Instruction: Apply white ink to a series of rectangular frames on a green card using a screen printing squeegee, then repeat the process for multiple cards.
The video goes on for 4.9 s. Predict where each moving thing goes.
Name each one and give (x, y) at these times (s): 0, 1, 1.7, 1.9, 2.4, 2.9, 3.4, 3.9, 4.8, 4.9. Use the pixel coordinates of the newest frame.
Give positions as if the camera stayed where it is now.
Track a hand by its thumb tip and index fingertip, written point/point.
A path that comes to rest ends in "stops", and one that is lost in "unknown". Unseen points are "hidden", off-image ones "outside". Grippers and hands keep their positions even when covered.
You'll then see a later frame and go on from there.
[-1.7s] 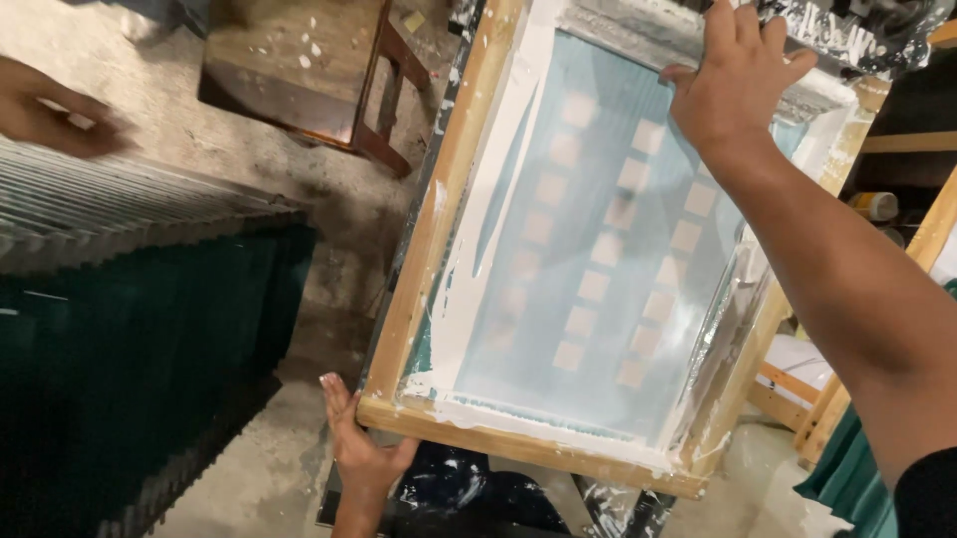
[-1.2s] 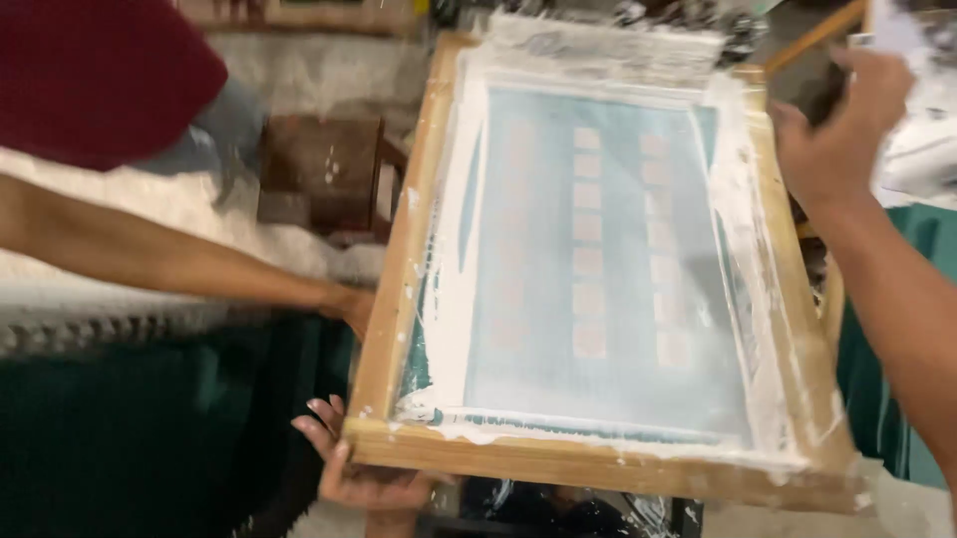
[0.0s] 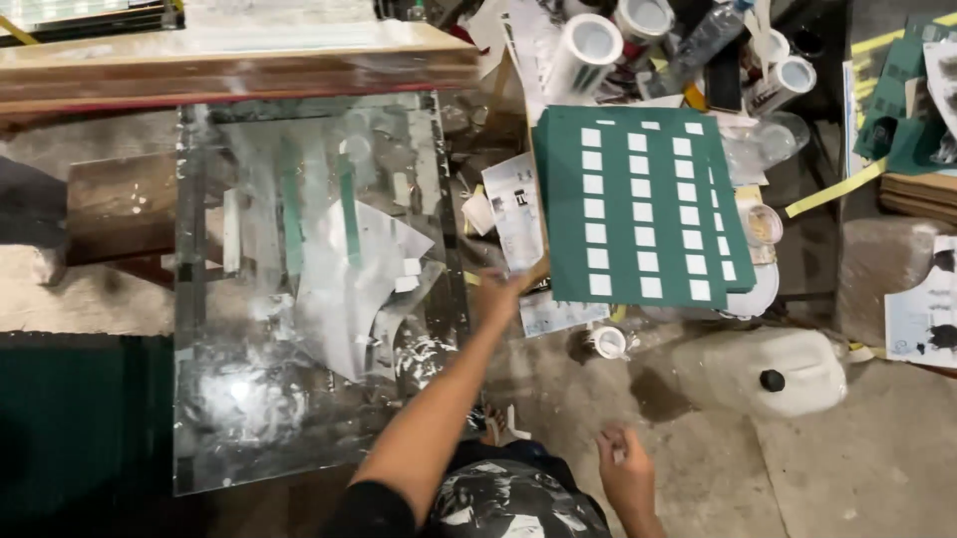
wooden screen printing frame: (239, 63) (239, 63) (239, 63) (239, 63) (378, 84) (201, 190) (161, 159) (187, 172) (240, 200) (239, 202)
ink-covered squeegee: (277, 15) hidden hidden hidden hidden (214, 69) (237, 72) (224, 183) (229, 269) (213, 224)
green card with white squares: (625, 209) hidden hidden (233, 238) (156, 181) stops
left hand: (521, 275)/(499, 271) (257, 309)/(221, 303) (373, 294)/(356, 256) (371, 291)/(353, 228) outside (163, 363)/(92, 356) (180, 361)/(128, 356) (186, 363)/(121, 350) (202, 358)/(120, 353) (192, 365)/(122, 359)
right hand: (599, 435)/(608, 422) (523, 405)/(530, 403) (585, 448)/(592, 449) (588, 444)/(596, 444) (583, 263)/(590, 254) (282, 93)/(268, 63) (281, 92)/(270, 82) (280, 199)/(273, 188) (290, 294)/(287, 266) (285, 248)/(277, 224)

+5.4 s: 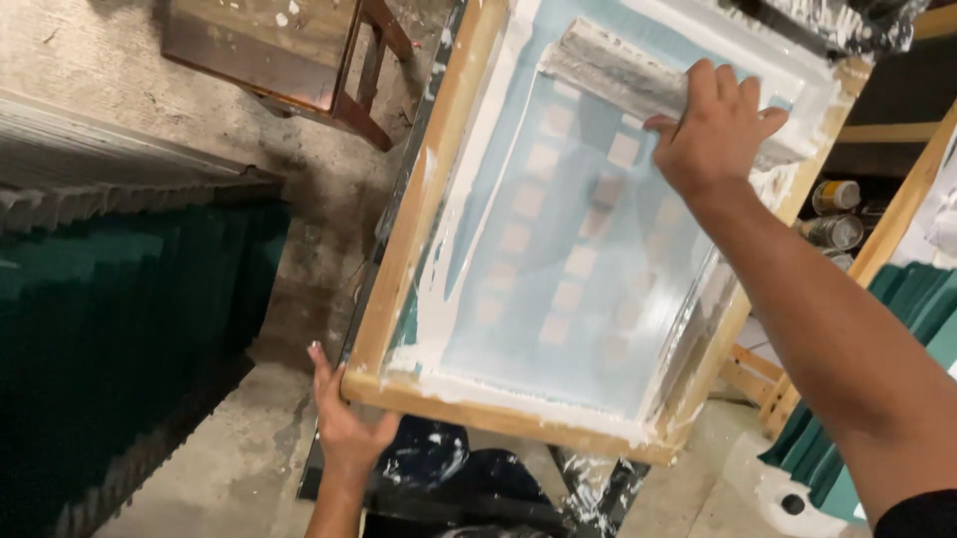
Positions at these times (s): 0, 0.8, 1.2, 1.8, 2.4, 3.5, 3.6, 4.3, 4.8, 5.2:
wooden screen printing frame: (598, 209) (660, 304) (801, 282) (688, 119) (688, 119) (688, 119) (688, 119) (797, 431) (609, 244) (580, 186)
ink-covered squeegee: (676, 97) (794, 38) (847, 38) (847, 38) hidden hidden hidden hidden outside outside
green card with white squares: (939, 351) (939, 351) (939, 351) (808, 314) (529, 237) (471, 241) (482, 225) (604, 383) stops
left hand: (397, 394)/(338, 366) (437, 475)/(328, 440) outside/(86, 476) (766, 405)/(737, 375) (411, 311)/(388, 315) (616, 348)/(627, 263) (611, 346)/(648, 250) (376, 387)/(109, 304) (410, 385)/(323, 328) (402, 381)/(339, 345)
right hand: (663, 125)/(695, 95) (797, 95)/(885, 33) (832, 472)/(835, 490) outside (640, 531)/(640, 525) outside outside outside (691, 10)/outside (707, 11)/outside

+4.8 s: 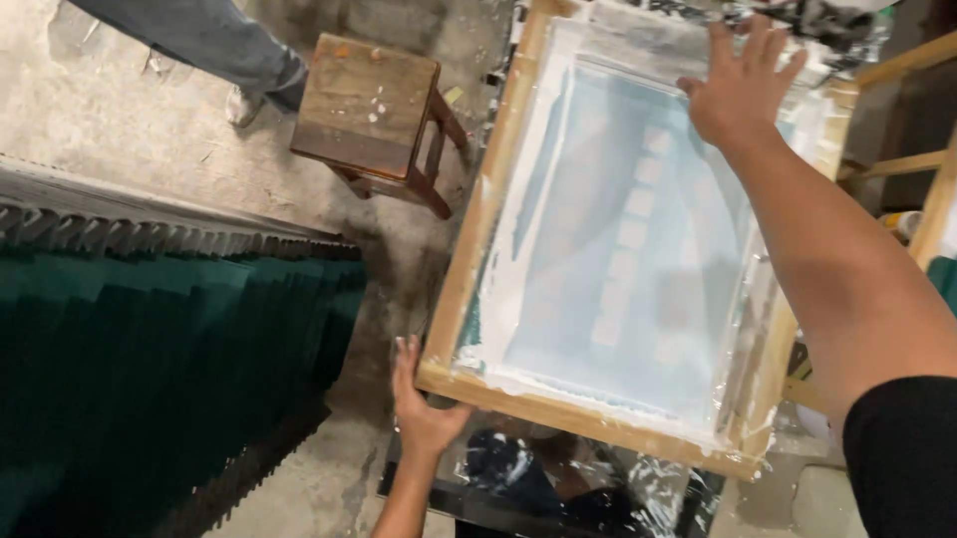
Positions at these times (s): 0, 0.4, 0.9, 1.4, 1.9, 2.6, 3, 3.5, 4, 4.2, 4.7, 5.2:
wooden screen printing frame: (636, 239) (610, 205) (620, 219) (609, 267) (624, 239) (624, 209) (665, 286) (858, 410) stops
ink-covered squeegee: (695, 52) (695, 49) (612, 320) (601, 396) (642, 244) (685, 51) (755, 82) stops
green card with white squares: outside outside outside outside outside outside outside outside (913, 397) (887, 400) (649, 299) (616, 298)
left hand: (476, 392)/(405, 341) (469, 390)/(416, 356) (470, 369)/(400, 324) (479, 371)/(407, 334) (461, 375)/(410, 344) (462, 387)/(409, 357) (495, 441)/(389, 398) (673, 333)/(665, 312) (773, 402)/(745, 379) (753, 415)/(721, 400) (529, 331)/(523, 322) (576, 312)/(555, 266)
right hand: (689, 77)/(717, 23) (703, 76)/(706, 56) (623, 308)/(623, 295) (589, 376)/(600, 340) (631, 245)/(650, 216) (672, 89)/(693, 57) (870, 104)/(946, 43) unknown

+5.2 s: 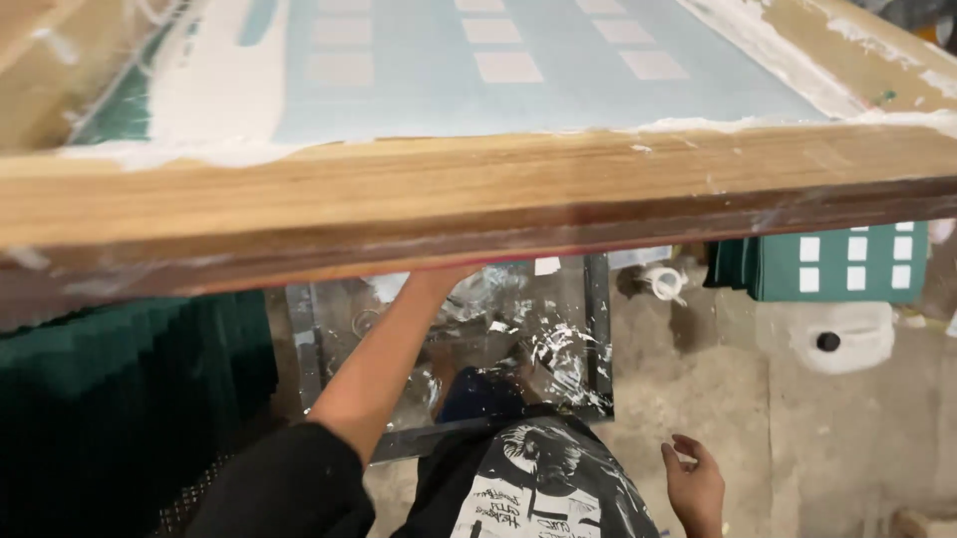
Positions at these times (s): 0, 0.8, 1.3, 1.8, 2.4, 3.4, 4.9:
wooden screen printing frame: (478, 105) (478, 105) (372, 1) (453, 127) (454, 82) (423, 93) (406, 54)
ink-covered squeegee: outside outside outside outside outside (444, 260) outside
green card with white squares: (500, 199) (424, 209) (448, 240) stops
left hand: (468, 227)/(431, 185) (538, 261)/(530, 157) outside (341, 324)/(225, 308) (344, 312)/(273, 293) (353, 292)/(244, 269) (340, 308)/(244, 289)
right hand: (666, 447)/(677, 438) (669, 486)/(677, 481) (850, 302)/(843, 303) outside outside (455, 259)/(462, 217) outside

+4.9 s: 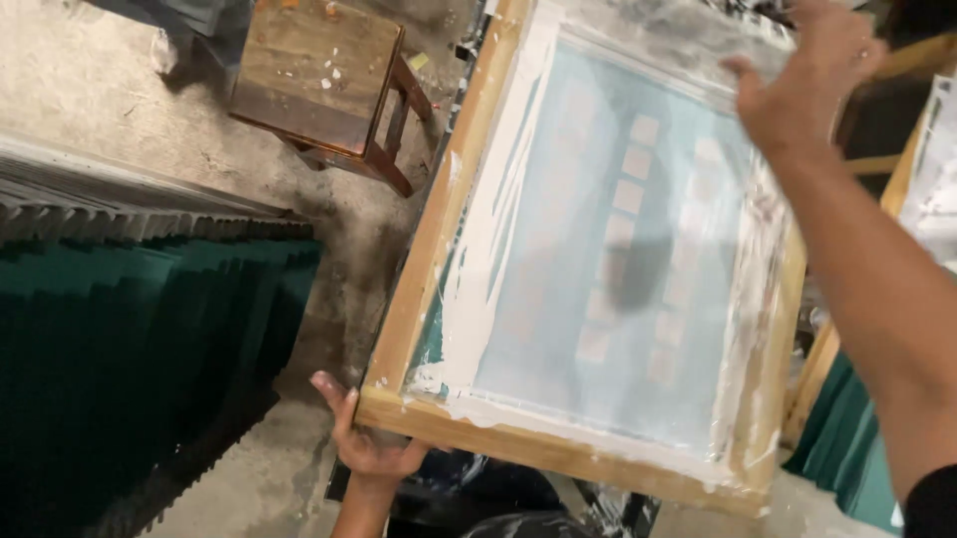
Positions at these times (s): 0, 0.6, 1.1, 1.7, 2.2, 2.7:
wooden screen printing frame: (606, 239) outside stops
green card with white squares: outside outside (897, 488) (599, 364) (460, 363) (444, 368)
left hand: (439, 431)/(360, 394) (694, 356)/(690, 351) (783, 446)/(757, 427) (445, 341)/(429, 345) (565, 385)/(544, 316) (604, 400)/(608, 347)

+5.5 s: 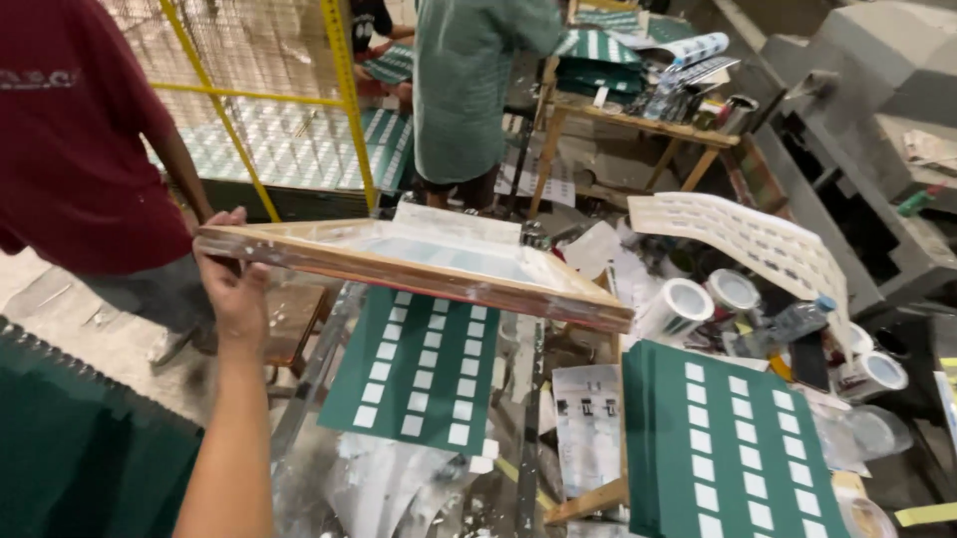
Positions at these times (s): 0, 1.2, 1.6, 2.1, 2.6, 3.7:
wooden screen printing frame: (426, 266) (429, 264) (423, 278) (442, 312) (446, 315) (439, 279)
ink-covered squeegee: (458, 227) (453, 204) (429, 284) (428, 383) (435, 372) (470, 222)
left hand: (261, 270)/(215, 224) (352, 462)/(313, 435) (358, 454)/(315, 419) (361, 449)/(294, 408) (358, 447)/(295, 413) (341, 463)/(298, 434)

